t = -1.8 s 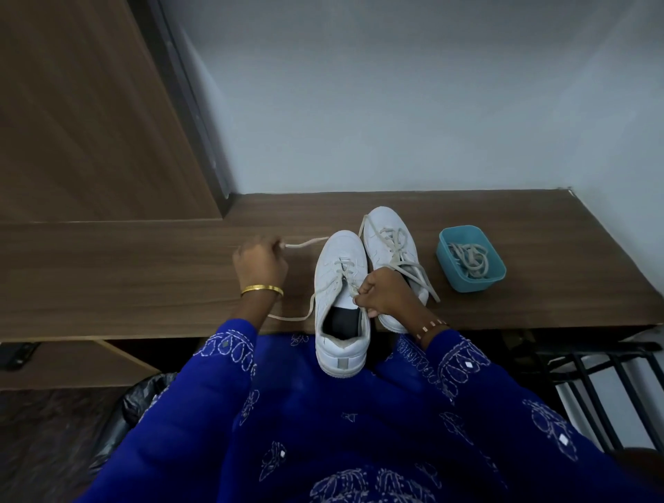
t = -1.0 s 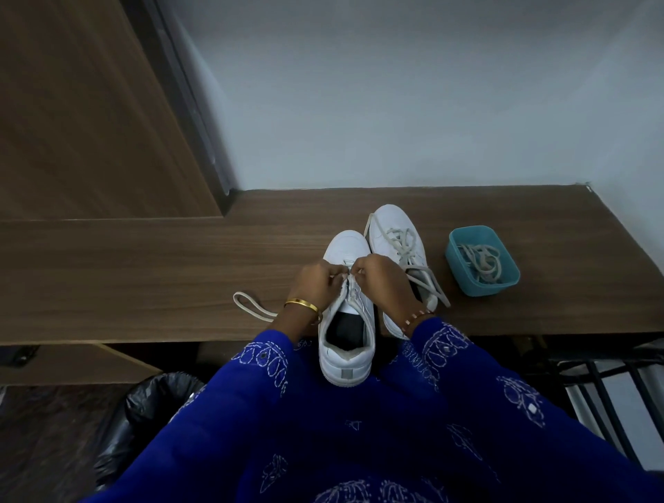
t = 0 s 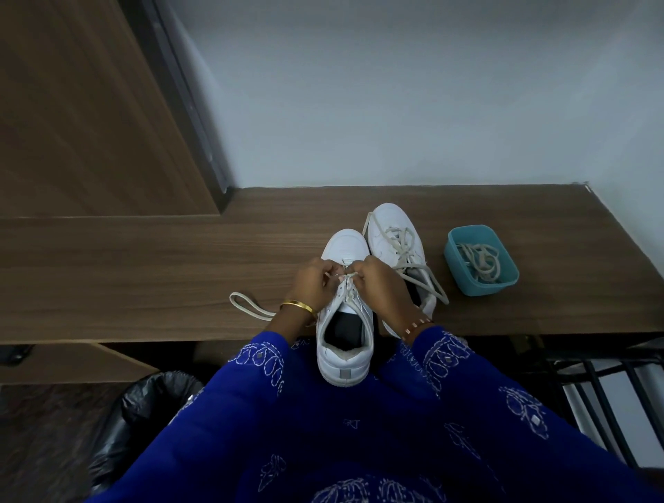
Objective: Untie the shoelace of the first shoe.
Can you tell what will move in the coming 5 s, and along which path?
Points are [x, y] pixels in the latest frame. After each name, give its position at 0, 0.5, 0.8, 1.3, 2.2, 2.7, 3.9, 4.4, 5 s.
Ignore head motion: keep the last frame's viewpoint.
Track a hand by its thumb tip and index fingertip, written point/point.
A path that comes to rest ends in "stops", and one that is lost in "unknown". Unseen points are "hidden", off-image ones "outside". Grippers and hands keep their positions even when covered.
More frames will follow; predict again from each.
left hand: [336, 277]/[338, 275] [336, 273]/[339, 276] [339, 275]/[339, 281] [344, 271]/[341, 274] [337, 263]/[340, 268] [301, 272]/[308, 271] [314, 265]/[308, 259] [332, 273]/[328, 278] [342, 275]/[341, 268]
right hand: [357, 274]/[349, 269] [365, 267]/[360, 266] [365, 268]/[363, 269] [369, 266]/[362, 252] [365, 270]/[352, 261] [408, 248]/[403, 250] [384, 248]/[377, 231] [386, 251]/[378, 252] [363, 272]/[351, 266]

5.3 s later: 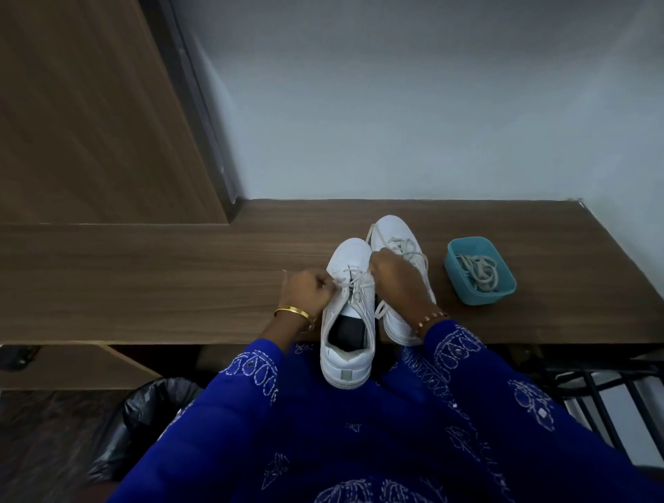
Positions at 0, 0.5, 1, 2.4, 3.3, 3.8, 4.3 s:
white sneaker: [349, 311] [350, 310] [349, 312] [337, 315] stops
off-white shoelace: [353, 278] [353, 279] [352, 281] [345, 284] [338, 280] [336, 279] [332, 273]
left hand: [334, 279]/[331, 294] [306, 271]/[293, 276] [339, 281]/[333, 289] [331, 283]/[330, 282] [326, 305]/[325, 288] [327, 297]/[321, 297] [317, 274]/[320, 269]
right hand: [381, 268]/[374, 266] [403, 253]/[393, 235] [374, 271]/[369, 272] [357, 304]/[362, 312] [368, 303]/[373, 314] [358, 281]/[362, 288] [346, 271]/[341, 265]

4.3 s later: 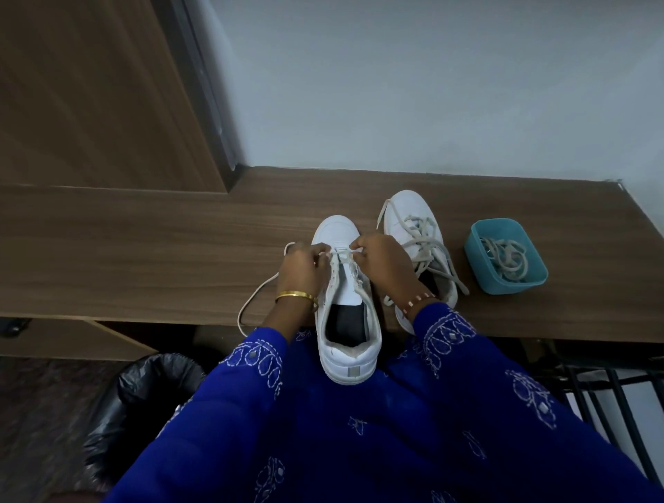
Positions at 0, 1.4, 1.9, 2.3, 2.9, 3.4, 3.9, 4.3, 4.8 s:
left hand: [324, 254]/[328, 248] [332, 250]/[337, 249] [334, 254]/[335, 261] [348, 275]/[340, 259] [340, 301]/[336, 265] [319, 275]/[324, 261] [327, 282]/[333, 263] [326, 281]/[328, 260] [329, 285]/[327, 259]
right hand: [356, 251]/[352, 244] [356, 250]/[352, 252] [354, 250]/[353, 254] [366, 250]/[360, 253] [351, 290]/[355, 279] [388, 291]/[382, 270] [357, 262]/[352, 254] [356, 250]/[353, 259] [342, 258]/[343, 258]

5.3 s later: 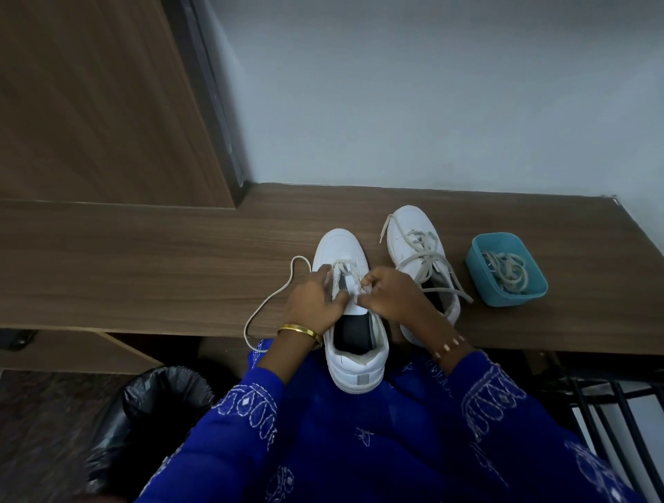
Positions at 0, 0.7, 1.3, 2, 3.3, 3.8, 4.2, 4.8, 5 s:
off-white shoelace: [343, 267] [351, 266] [354, 266] [356, 265] [357, 267] [315, 271] [312, 271] [298, 278] [290, 280]
left hand: [348, 289]/[335, 268] [329, 263]/[332, 262] [342, 256]/[344, 247] [346, 256]/[347, 237] [345, 258]/[344, 258] [280, 251]/[275, 254] [352, 266]/[352, 264] [266, 266]/[259, 268] [326, 270]/[314, 267]
right hand: [356, 299]/[360, 288] [382, 302]/[387, 307] [382, 302]/[393, 305] stops

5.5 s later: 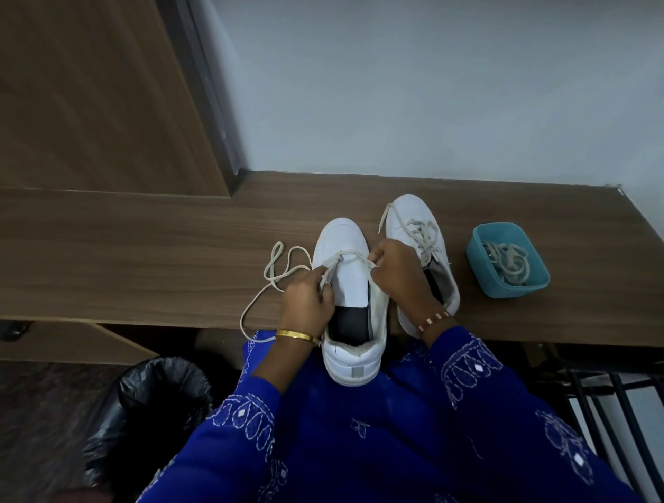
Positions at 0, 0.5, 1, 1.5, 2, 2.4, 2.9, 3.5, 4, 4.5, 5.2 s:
off-white shoelace: [337, 258] [340, 256] [342, 253] [339, 260] [345, 256] [345, 254] [342, 257] [344, 255] [340, 262] [350, 251] [343, 258]
left hand: [323, 284]/[326, 273] [327, 288]/[331, 272] [329, 287]/[332, 275] [328, 286]/[328, 283] stops
right hand: [383, 267]/[373, 261] [360, 249]/[354, 245] [360, 244]/[355, 241] [351, 270]/[350, 268] [351, 252]/[354, 256] [356, 242]/[348, 250] [353, 247]/[350, 244] [364, 231]/[362, 235] [353, 254]/[342, 251] [396, 206]/[388, 202] [357, 255]/[355, 258]

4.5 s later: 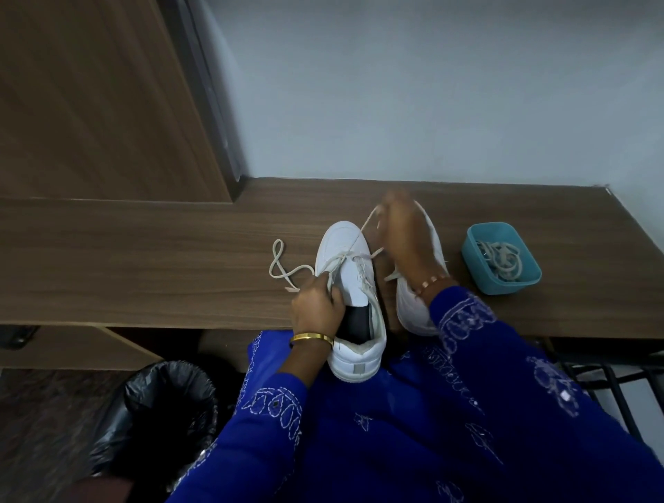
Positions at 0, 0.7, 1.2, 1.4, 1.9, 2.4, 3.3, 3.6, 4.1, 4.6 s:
off-white shoelace: [350, 252] [343, 259] [369, 255] [349, 256] [348, 255] [347, 255] [350, 228] [361, 188] [337, 243] [350, 214]
left hand: [332, 287]/[330, 288] [329, 286]/[328, 286] [342, 267]/[335, 282] [328, 261]/[326, 252] [329, 258]/[330, 262] [329, 253]/[329, 242] [342, 253]/[342, 248] [343, 255]/[345, 248] [332, 242]/[329, 248] [335, 167]/[340, 173]
right hand: [393, 207]/[385, 205] [357, 255]/[355, 258] [401, 204]/[402, 203] [366, 238]/[364, 239] [366, 256]/[373, 267] [370, 250]/[369, 260] [356, 205]/[352, 213] [374, 118]/[369, 123] [357, 254]/[365, 255] [364, 212]/[370, 216]

